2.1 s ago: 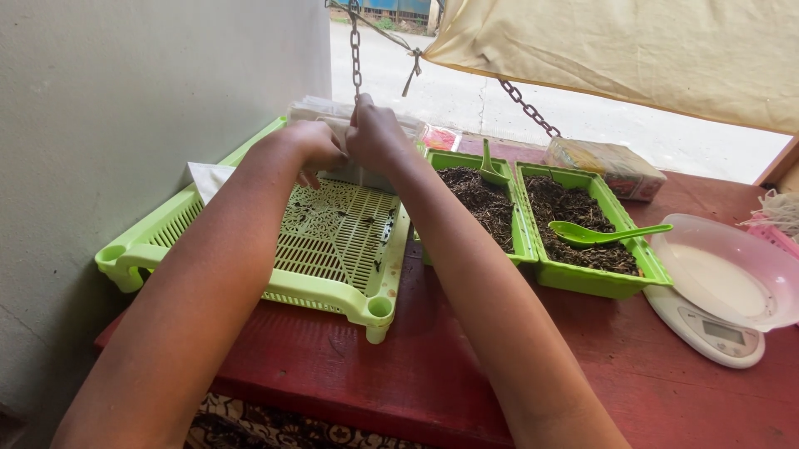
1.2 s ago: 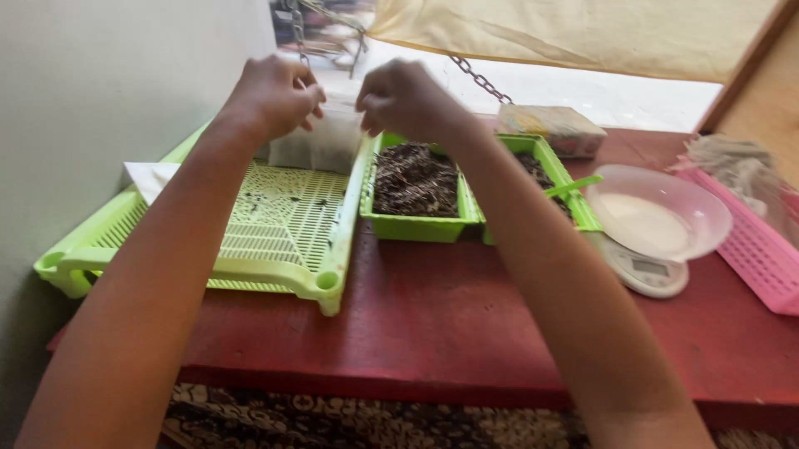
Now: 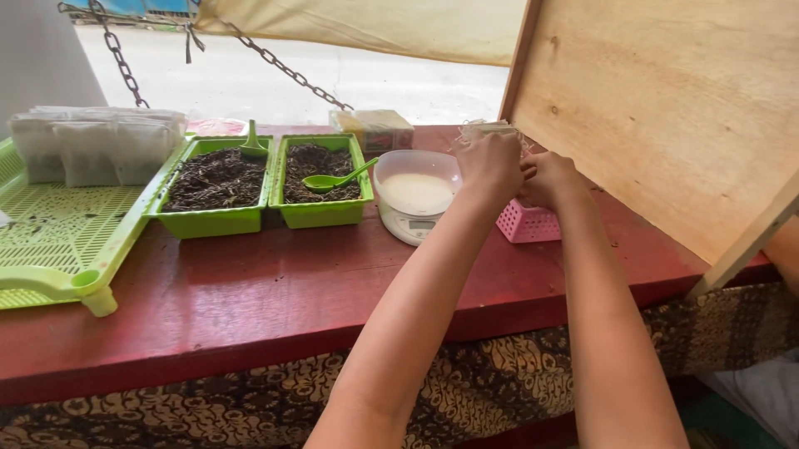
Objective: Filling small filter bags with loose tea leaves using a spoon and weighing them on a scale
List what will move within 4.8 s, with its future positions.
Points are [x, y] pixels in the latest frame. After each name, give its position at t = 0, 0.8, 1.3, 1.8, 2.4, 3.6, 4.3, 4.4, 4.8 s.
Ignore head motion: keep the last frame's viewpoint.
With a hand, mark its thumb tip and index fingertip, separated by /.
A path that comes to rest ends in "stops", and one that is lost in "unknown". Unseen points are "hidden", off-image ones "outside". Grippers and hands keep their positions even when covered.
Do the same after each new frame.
white drawstring filter bag: hidden [520, 144] [341, 130] [304, 155] [294, 169] [296, 161] [305, 163] stops
left hand: [519, 158]/[515, 159] [506, 132]/[516, 109] [333, 115]/[330, 113] [294, 137]/[285, 136] [303, 149]/[294, 138] [292, 134]/[304, 115] [322, 188]/[304, 142] stops
right hand: [521, 191]/[511, 176] [532, 143]/[555, 76] [345, 100]/[335, 86] [331, 135]/[327, 136] [314, 152]/[312, 143] [309, 164]/[305, 158] [313, 165]/[307, 144] [318, 166]/[309, 145] [315, 167]/[312, 157]

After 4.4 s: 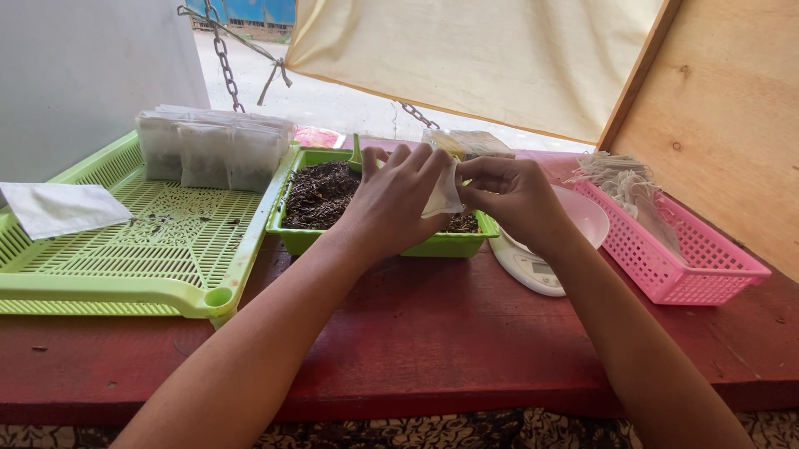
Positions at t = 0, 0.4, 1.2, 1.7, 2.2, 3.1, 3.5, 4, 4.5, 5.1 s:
white drawstring filter bag: [442, 190] [444, 191] [443, 190] [441, 196] [449, 202] [415, 161] [395, 153] [382, 144] [392, 153] [391, 152]
green plastic spoon: [468, 204] [468, 204] [468, 204] [468, 204] [468, 204] [449, 204] [446, 195] [432, 175] stops
left hand: [450, 220]/[443, 170] [453, 218]/[448, 170] [448, 216]/[450, 151] [448, 218]/[444, 177] [446, 227]/[448, 180] [430, 169]/[417, 151] [412, 151]/[399, 143] [403, 140]/[385, 130] [409, 163]/[390, 147] [406, 153]/[391, 148]
right hand: [457, 194]/[449, 171] [450, 194]/[448, 183] [448, 200]/[450, 186] [447, 198]/[449, 189] [446, 207]/[447, 195] [474, 199]/[475, 187] [478, 196]/[475, 193] [463, 164]/[475, 157] [442, 154]/[447, 156] [451, 174]/[453, 180]

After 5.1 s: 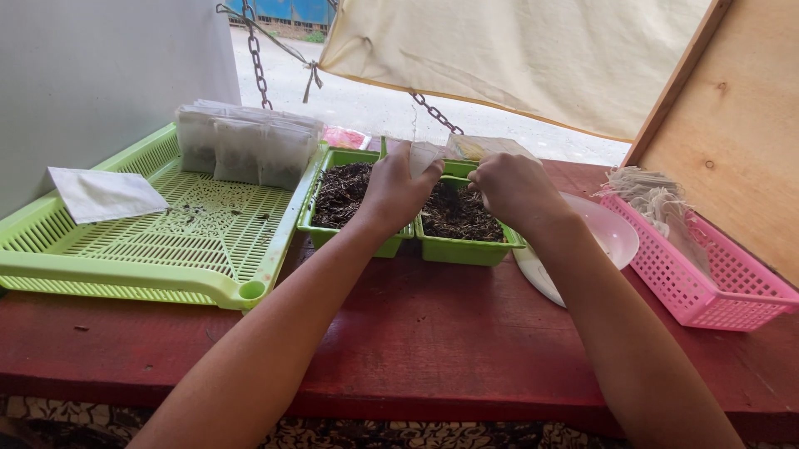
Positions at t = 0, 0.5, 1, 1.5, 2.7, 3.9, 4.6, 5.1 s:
white drawstring filter bag: [424, 158] [424, 160] [423, 160] [427, 161] [428, 170] [438, 187] stops
green plastic spoon: [464, 182] [473, 187] [481, 190] [481, 193] [486, 192] [490, 169] [483, 173] [478, 172]
left hand: [440, 161]/[424, 155] [442, 158]/[416, 148] [441, 159]/[421, 150] [443, 164]/[428, 157] [432, 182]/[421, 169] [444, 206]/[431, 180] [451, 208]/[430, 185] [454, 205]/[430, 180]
right hand: [482, 183]/[484, 189] [510, 175]/[483, 172] [513, 181]/[485, 174] [511, 183]/[480, 180] [513, 181]/[489, 191] [526, 147]/[512, 157] [511, 147]/[501, 160] [501, 146]/[492, 159]

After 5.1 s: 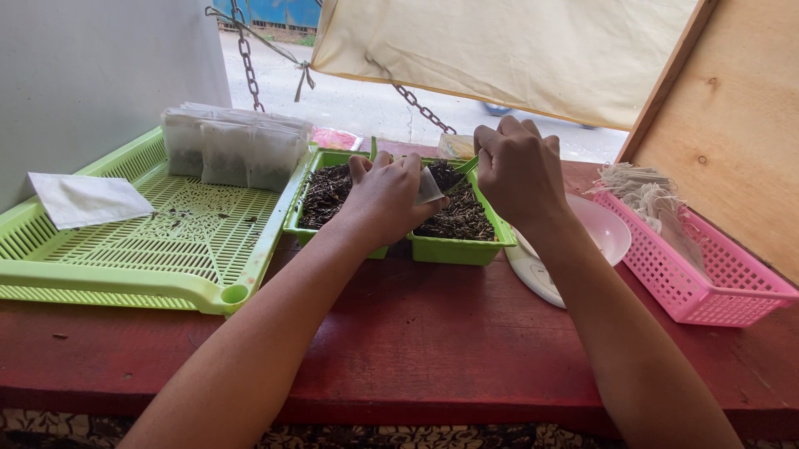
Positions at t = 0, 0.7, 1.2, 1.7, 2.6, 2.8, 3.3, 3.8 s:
white drawstring filter bag: [427, 187] [430, 185] [432, 182] [434, 169] [424, 157] stops
green plastic spoon: [464, 168] [461, 168] [453, 164] [452, 151] [452, 120] stops
left hand: [441, 203]/[417, 178] [445, 203]/[417, 178] [445, 197]/[422, 174] [445, 189]/[431, 157] [440, 174]/[426, 154] [443, 174]/[426, 155] [443, 174]/[430, 156] [451, 169]/[426, 164]
right hand: [487, 142]/[478, 156] [478, 148]/[469, 155] [453, 146]/[456, 155] [454, 140]/[457, 135] [496, 109]/[496, 101] [493, 108]/[495, 100] [498, 103]/[499, 99] [505, 105]/[505, 97]

